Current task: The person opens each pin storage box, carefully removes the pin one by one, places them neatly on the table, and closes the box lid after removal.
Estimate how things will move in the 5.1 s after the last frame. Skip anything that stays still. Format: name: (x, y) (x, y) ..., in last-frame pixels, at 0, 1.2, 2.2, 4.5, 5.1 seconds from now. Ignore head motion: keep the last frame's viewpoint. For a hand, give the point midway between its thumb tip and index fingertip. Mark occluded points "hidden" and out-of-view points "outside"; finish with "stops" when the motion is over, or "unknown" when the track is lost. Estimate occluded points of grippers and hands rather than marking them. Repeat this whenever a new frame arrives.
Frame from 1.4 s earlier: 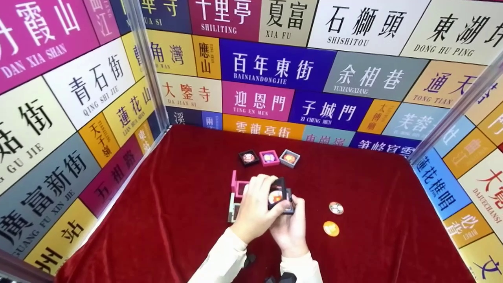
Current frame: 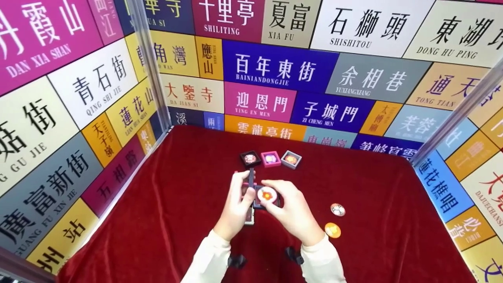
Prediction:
dark navy pin box: (263, 197) (259, 183) (275, 192) (274, 187) (274, 187)
white pin with orange flower: (267, 195) (353, 210) stops
left hand: (259, 177) (258, 165) (275, 181) unknown
right hand: (267, 188) (356, 206) (354, 210) (298, 160) (304, 162)

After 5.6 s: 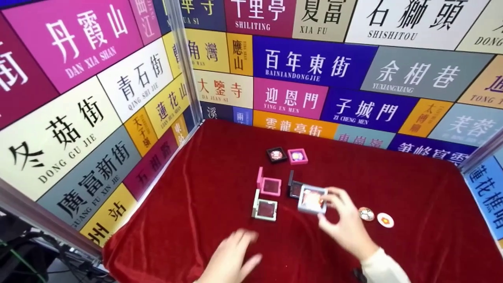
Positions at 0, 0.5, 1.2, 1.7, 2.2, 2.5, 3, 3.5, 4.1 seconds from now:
gray pin box: (313, 200) (295, 229) (295, 219) (293, 221) (289, 224) (289, 224) (286, 227) (284, 231) (283, 230)
red-orange patterned pin: (313, 200) (295, 229) (295, 219) (293, 222) (288, 224) (288, 225) (285, 226) (283, 231) (282, 230)
left hand: (263, 243) (308, 225) (312, 218) (310, 220) (307, 220) (307, 220) (303, 225) (303, 232) (303, 230)
right hand: (322, 203) (306, 231) (304, 211) (303, 213) unknown

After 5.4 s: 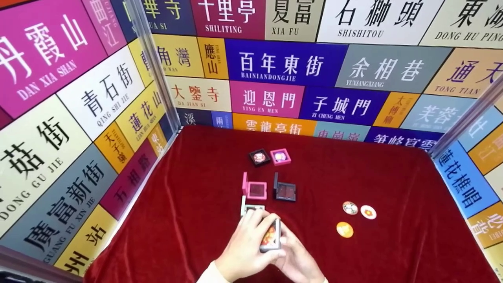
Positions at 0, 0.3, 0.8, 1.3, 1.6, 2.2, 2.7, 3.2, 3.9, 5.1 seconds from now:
gray pin box: (270, 235) (270, 236) (271, 237) (272, 239) (275, 241) (274, 238) (275, 239) (276, 239) (278, 230) (268, 219)
red-orange patterned pin: (270, 235) (269, 236) (270, 238) (270, 239) (274, 242) (273, 238) (274, 239) (275, 239) (276, 231) (273, 218)
left hand: (288, 232) (288, 233) (289, 236) (289, 238) (292, 239) (292, 235) (294, 236) (296, 237) (294, 224) (267, 206)
right hand: (277, 225) (276, 225) (279, 228) (280, 230) (284, 232) (283, 228) (282, 228) (284, 230) (287, 218) (283, 211)

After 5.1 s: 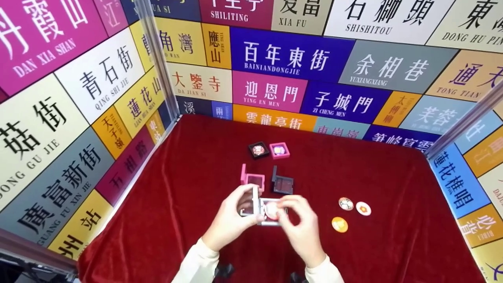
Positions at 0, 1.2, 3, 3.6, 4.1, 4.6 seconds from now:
gray pin box: (266, 211) (219, 176) stops
red-orange patterned pin: (272, 210) (359, 229) hidden hidden (356, 237) (356, 237)
pink pin box: (279, 150) (279, 150) (276, 151) (274, 150) (287, 147) (280, 180)
purple and yellow pin: (279, 150) (279, 150) (276, 151) (275, 150) (288, 147) (281, 179)
left hand: (266, 198) (219, 163) (205, 260) (210, 259) (205, 263) (201, 262)
right hand: (282, 204) (356, 221) (289, 148) (282, 146) (293, 144) (289, 173)

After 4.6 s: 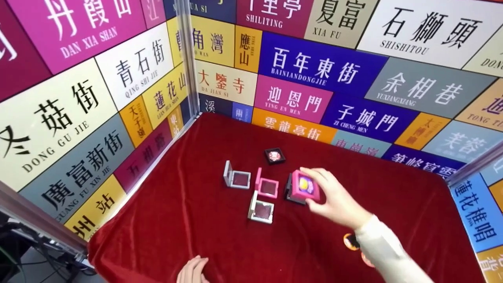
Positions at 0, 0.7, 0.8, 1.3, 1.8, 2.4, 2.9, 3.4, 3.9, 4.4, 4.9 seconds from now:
pink pin box: (305, 186) (287, 255) (286, 261) (287, 245) (288, 242) (294, 249) (294, 249) (294, 249) (286, 245) (287, 252) (289, 254)
purple and yellow pin: (306, 186) (287, 254) (286, 260) (288, 245) (289, 242) (294, 249) (294, 250) (294, 250) (286, 245) (286, 253) (288, 254)
left hand: (208, 261) (259, 247) (276, 251) (288, 239) (303, 233) (306, 241) (306, 243) (306, 243) (300, 238) (302, 248) (303, 251)
right hand: (308, 182) (292, 248) (290, 251) (311, 222) (298, 225) (298, 226) (300, 227) (300, 228) (294, 229) (294, 239) (294, 242)

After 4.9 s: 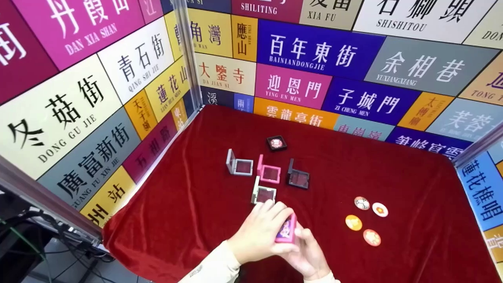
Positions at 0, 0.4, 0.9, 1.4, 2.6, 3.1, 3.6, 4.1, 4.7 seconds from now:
pink pin box: (285, 229) (286, 231) (288, 227) (292, 226) (286, 216) (281, 214) (269, 216) (232, 190) (233, 191)
purple and yellow pin: (284, 230) (285, 231) (287, 227) (291, 227) (289, 216) (283, 214) (276, 213) (332, 197) (352, 192)
left hand: (301, 229) (301, 229) (302, 224) (306, 224) (284, 203) (281, 202) (271, 202) (232, 180) (231, 178)
right hand: (292, 220) (293, 221) (295, 210) (299, 211) (301, 207) (295, 202) (279, 206) (334, 191) (353, 187)

